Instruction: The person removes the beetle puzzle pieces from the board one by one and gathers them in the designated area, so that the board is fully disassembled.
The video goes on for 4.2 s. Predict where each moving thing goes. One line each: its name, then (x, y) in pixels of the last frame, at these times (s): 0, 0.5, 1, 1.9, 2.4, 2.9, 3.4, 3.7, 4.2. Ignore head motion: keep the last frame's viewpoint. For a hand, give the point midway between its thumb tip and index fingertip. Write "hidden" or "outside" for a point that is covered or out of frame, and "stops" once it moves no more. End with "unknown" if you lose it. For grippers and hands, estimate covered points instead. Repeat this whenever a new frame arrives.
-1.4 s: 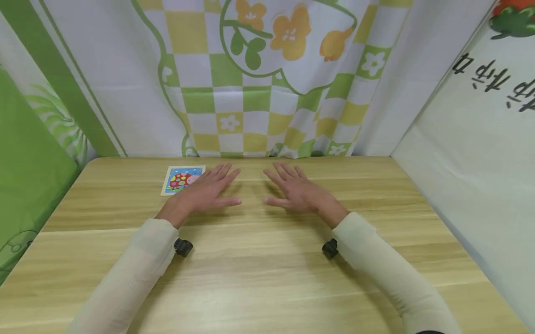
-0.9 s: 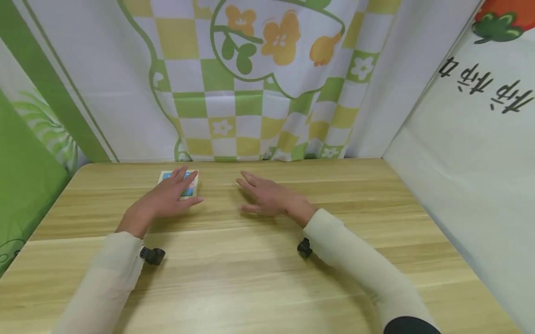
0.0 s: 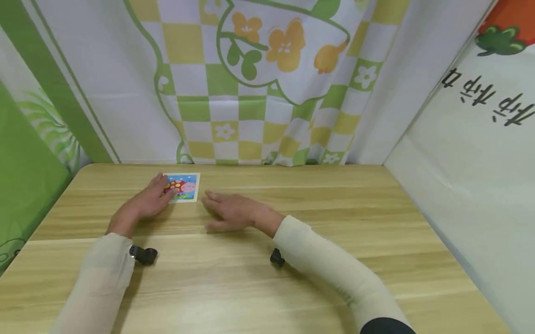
wooden beetle puzzle board: (181, 187) (180, 188) (181, 188) (194, 194) (206, 199) (220, 205) (226, 209) (227, 210) (233, 211)
blue puzzle piece with pink tab: (192, 178) (191, 179) (193, 179) (205, 184) (217, 189) (231, 194) (237, 199) (238, 199) (244, 200)
blue puzzle piece with red edge: (182, 178) (181, 179) (183, 179) (194, 185) (206, 189) (220, 194) (226, 199) (228, 199) (233, 201)
blue puzzle piece with red-yellow tab: (171, 178) (170, 179) (172, 179) (183, 186) (196, 190) (209, 194) (215, 199) (217, 199) (222, 201)
left hand: (176, 183) (173, 184) (176, 186) (186, 199) (196, 203) (208, 208) (214, 213) (215, 213) (221, 215)
right hand: (209, 211) (200, 216) (201, 216) (217, 218) (232, 225) (245, 234) (254, 239) (255, 239) (261, 239)

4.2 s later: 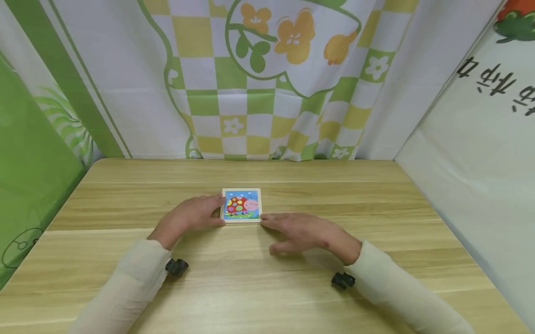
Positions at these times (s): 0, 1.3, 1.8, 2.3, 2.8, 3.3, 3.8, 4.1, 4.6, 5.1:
left hand: (230, 209) (250, 211) (257, 212) stops
right hand: (269, 233) (268, 199) (262, 198) (259, 200) (259, 199) (259, 201) (260, 202) (259, 201) (260, 197) (260, 189)

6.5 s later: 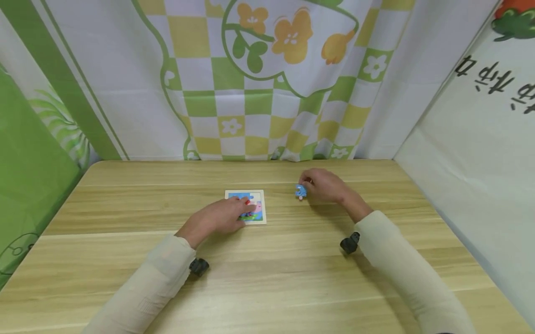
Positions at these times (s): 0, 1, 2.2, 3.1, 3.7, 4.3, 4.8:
blue puzzle piece with pink tab: (301, 191) (341, 187) (345, 187) stops
right hand: (305, 184) (344, 182) (347, 182) (338, 180) (298, 186) (269, 193) (261, 196)

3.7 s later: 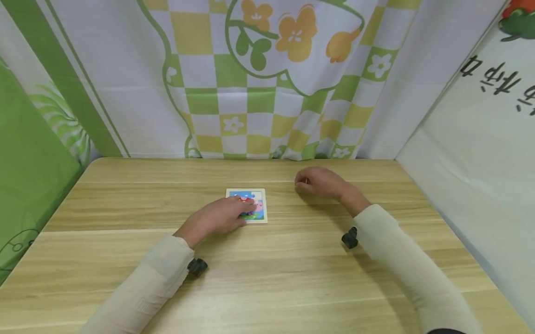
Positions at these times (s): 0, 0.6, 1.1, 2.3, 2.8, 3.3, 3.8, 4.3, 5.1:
blue puzzle piece with red edge: (247, 195) (247, 195) (247, 195) (247, 195) (246, 194) (245, 193) (243, 193) (247, 193) (271, 188)
right hand: (300, 186) (270, 192) (262, 195) (257, 194) (255, 190) (254, 192) (252, 191) (255, 189) (279, 182)

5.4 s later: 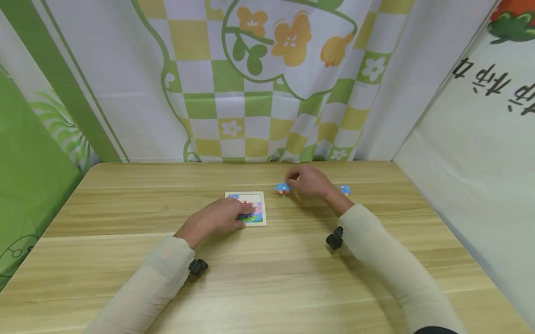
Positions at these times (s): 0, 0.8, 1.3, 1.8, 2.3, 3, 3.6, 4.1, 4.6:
blue puzzle piece with red edge: (283, 187) (313, 186) (320, 185) stops
right hand: (290, 182) (320, 179) (326, 181) (326, 181) (323, 180) (285, 186) (254, 195) (246, 199) (245, 200)

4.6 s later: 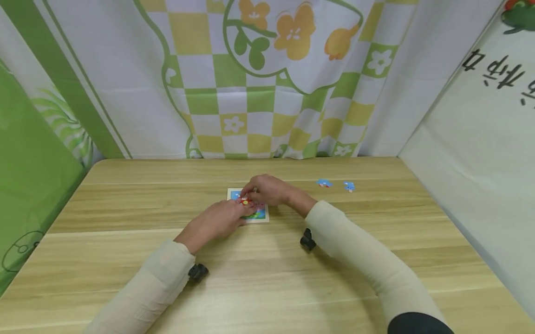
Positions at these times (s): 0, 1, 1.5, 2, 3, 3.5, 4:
blue puzzle piece with red-yellow tab: (236, 195) (236, 195) (237, 194) (238, 194) (277, 178) (297, 178) (304, 180)
right hand: (247, 197) (246, 192) (244, 188) (247, 189) (284, 173) (304, 173) (310, 176)

